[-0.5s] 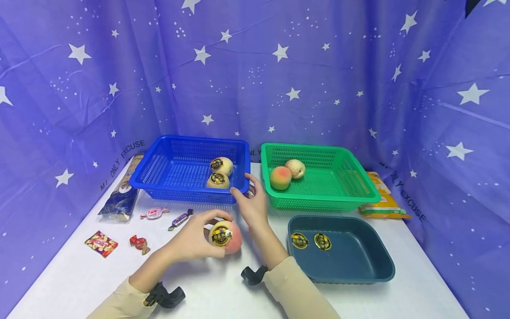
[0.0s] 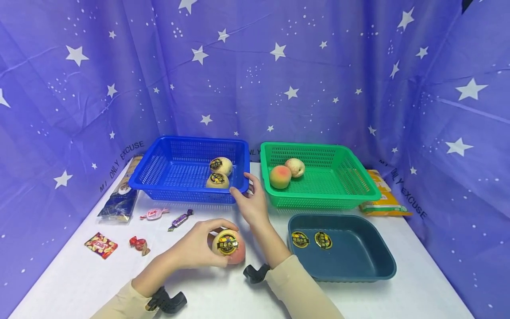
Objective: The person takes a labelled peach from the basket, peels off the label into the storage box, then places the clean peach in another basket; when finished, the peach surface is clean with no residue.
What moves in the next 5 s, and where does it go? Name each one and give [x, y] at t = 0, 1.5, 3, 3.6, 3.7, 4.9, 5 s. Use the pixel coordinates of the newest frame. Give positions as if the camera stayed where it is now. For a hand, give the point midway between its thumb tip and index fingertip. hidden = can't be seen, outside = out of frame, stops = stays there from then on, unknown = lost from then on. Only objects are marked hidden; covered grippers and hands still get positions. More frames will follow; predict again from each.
round black and gold label: [227, 244] [228, 246] [291, 243] [309, 249] [307, 252] [308, 263] [308, 263]
right hand: [249, 180] [239, 242] [309, 238] [324, 243] [323, 247] [342, 238] [349, 225]

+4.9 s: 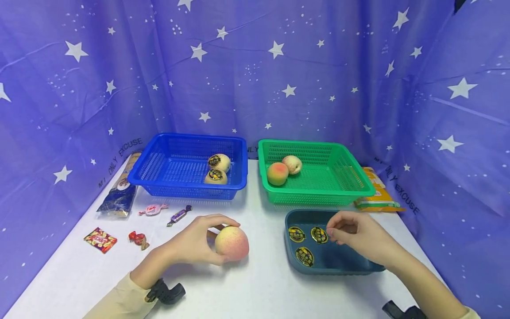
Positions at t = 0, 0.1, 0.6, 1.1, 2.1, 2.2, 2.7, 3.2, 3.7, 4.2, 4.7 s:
pink and cream peach: [232, 244] [236, 241] [265, 221] [286, 182] [296, 173] [298, 174] [298, 178] stops
left hand: [245, 243] [249, 241] [277, 219] [299, 179] [311, 171] [311, 171] [313, 174] [311, 171] [293, 160] [249, 159] [231, 157]
right hand: [338, 232] [344, 220] [375, 183] [379, 180] [374, 183] [374, 183] [375, 183] [375, 182] [358, 180] [318, 189] [262, 203]

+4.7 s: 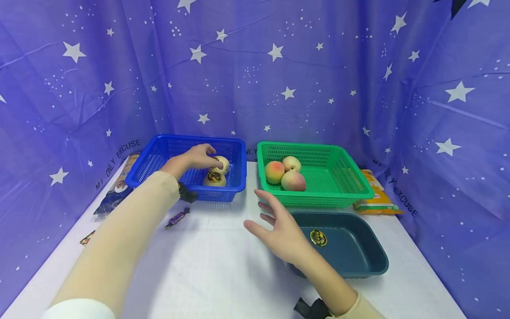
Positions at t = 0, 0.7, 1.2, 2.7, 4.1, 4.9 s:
speckled pink and yellow peach: [220, 165] [220, 166] [221, 165] [222, 150] [228, 236] [229, 237]
round black and gold label: hidden [214, 164] [218, 164] [213, 146] [223, 235] [229, 236]
left hand: [230, 159] [225, 157] [229, 157] [233, 146] [242, 236] [242, 237]
right hand: [262, 205] [251, 183] [248, 178] [249, 178] [248, 178] [249, 187]

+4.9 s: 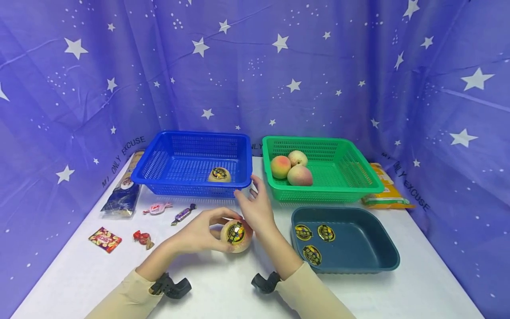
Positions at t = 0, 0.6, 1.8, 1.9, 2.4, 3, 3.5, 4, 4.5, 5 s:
speckled pink and yellow peach: [236, 235] [237, 235] [237, 236] [237, 235] [237, 235] [235, 234] [234, 233] [233, 234] [233, 233] [250, 229]
round black and gold label: [235, 233] [237, 233] [237, 238] [240, 242] [276, 253] [318, 238] [334, 249] [334, 260] stops
left hand: [248, 234] [248, 232] [247, 234] [246, 233] [247, 233] [246, 232] [245, 232] [244, 232] [246, 231] [263, 226]
right hand: [255, 183] [248, 212] [252, 233] [255, 237] [293, 247] [334, 232] [349, 243] [352, 252] [359, 219] [374, 181]

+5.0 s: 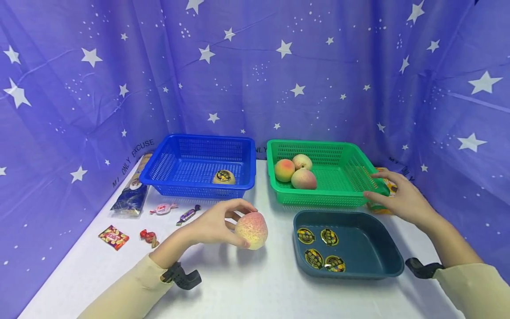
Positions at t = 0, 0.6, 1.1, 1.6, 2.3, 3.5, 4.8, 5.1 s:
speckled pink and yellow peach: [251, 230] [286, 190] [307, 174] [323, 170] [329, 180] [323, 165] stops
left hand: [264, 228] [298, 186] [320, 169] [336, 165] [347, 174] [328, 176] [240, 169] [238, 174]
right hand: [377, 184] [382, 180] [386, 181] [385, 181] [385, 180] [361, 180] [268, 197] [257, 189]

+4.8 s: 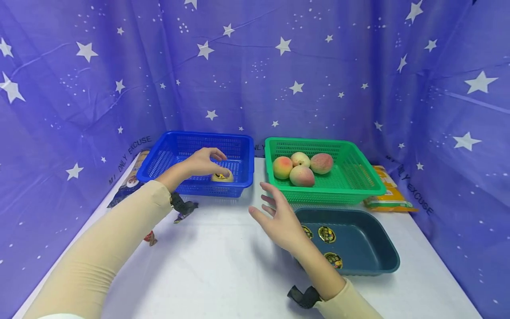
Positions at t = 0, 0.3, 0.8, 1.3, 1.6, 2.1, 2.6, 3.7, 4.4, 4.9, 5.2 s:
pale yellow peach: [222, 176] [222, 176] [223, 176] [224, 176] [223, 172] [223, 161] [227, 160] [236, 233] [240, 240] stops
round black and gold label: [222, 175] [222, 175] [225, 171] [224, 171] [224, 168] [221, 153] [221, 154] [232, 229] [240, 235] stops
left hand: [239, 167] [237, 172] [240, 174] [239, 174] [239, 172] [238, 156] [240, 155] [251, 232] [252, 239] stops
right hand: [267, 195] [257, 187] [254, 174] [255, 174] [255, 174] [255, 174] [255, 174] [255, 174] [255, 177] [256, 206] [255, 219]

